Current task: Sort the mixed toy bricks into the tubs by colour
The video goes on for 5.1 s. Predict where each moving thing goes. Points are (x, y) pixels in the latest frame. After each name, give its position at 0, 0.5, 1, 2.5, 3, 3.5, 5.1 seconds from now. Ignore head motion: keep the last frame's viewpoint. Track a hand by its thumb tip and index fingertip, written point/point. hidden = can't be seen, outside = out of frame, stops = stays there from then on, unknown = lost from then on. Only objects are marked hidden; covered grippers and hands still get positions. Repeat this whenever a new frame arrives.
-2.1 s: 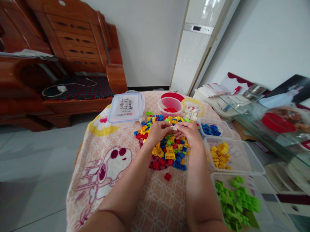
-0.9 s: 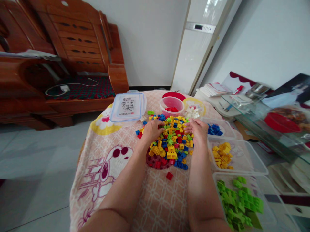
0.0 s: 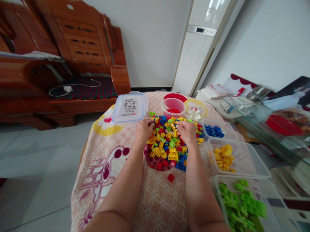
left hand: (152, 124)/(155, 122) (153, 125)/(156, 122) (155, 124)/(158, 122) (160, 128)/(164, 126) (161, 128)/(165, 127) (163, 129)/(168, 127) (156, 124)/(160, 124)
right hand: (176, 126)/(174, 125) (177, 128)/(173, 129) (173, 127)/(170, 128) (169, 130)/(167, 132) (174, 128)/(171, 131) (183, 131)/(180, 133) unknown

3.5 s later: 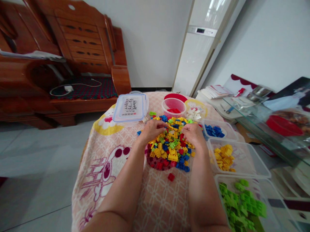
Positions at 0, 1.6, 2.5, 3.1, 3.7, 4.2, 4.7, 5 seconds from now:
square red brick: (171, 177) (171, 177) (171, 171) (178, 141) hidden hidden hidden hidden
left hand: (164, 129)/(168, 127) (157, 124)/(160, 123) stops

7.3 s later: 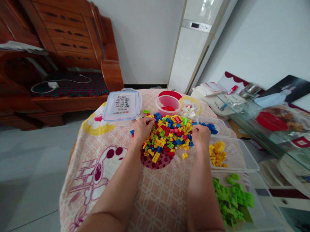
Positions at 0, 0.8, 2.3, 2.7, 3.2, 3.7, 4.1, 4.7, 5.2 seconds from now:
right hand: (195, 128)/(191, 127) (193, 128)/(188, 123) (190, 127)/(187, 121) (192, 127)/(190, 123) (191, 127)/(187, 126) (198, 124)/(196, 119) (203, 124)/(207, 117) (191, 135)/(187, 135) (201, 128)/(199, 123)

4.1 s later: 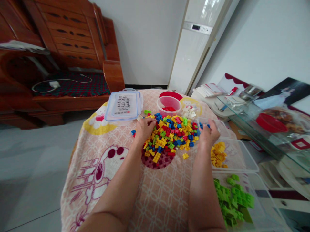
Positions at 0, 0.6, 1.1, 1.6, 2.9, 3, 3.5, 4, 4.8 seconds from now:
right hand: (204, 125)/(207, 118) (191, 136)/(188, 136) (201, 129)/(200, 124) (199, 128)/(195, 128) (196, 135)/(192, 135) (194, 136)/(190, 135) (196, 135)/(192, 136) (195, 133)/(190, 132) (195, 134)/(191, 137)

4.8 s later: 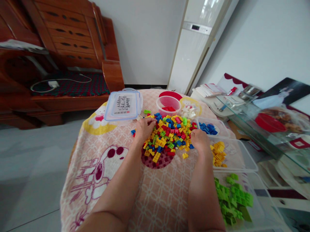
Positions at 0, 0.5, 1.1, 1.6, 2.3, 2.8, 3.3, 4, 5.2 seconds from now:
small blue brick: (191, 146) (191, 146) (191, 146) (191, 146) (191, 146) (195, 139) (199, 131) hidden hidden
right hand: (194, 134)/(191, 137) (195, 133)/(192, 136) (195, 129)/(190, 128) (201, 126)/(198, 123) (191, 143)/(191, 143) (193, 143)/(191, 138) (199, 133)/(198, 130) (190, 138)/(186, 135) (195, 135)/(196, 132)

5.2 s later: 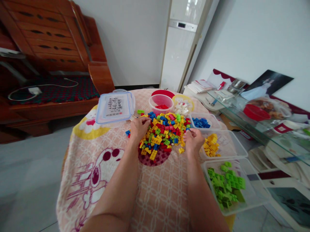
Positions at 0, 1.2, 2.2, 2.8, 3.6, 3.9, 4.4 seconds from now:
small red brick: hidden hidden hidden hidden hidden (166, 114) (152, 110)
left hand: (149, 121)/(151, 120) (150, 119)/(153, 119) (155, 122)/(158, 120) (167, 124)/(170, 123) (172, 119)/(174, 115) (168, 117)/(172, 110) (157, 112)/(156, 107)
right hand: (189, 130)/(190, 127) (177, 135)/(176, 135) (192, 125)/(191, 122) (185, 131)/(183, 127) stops

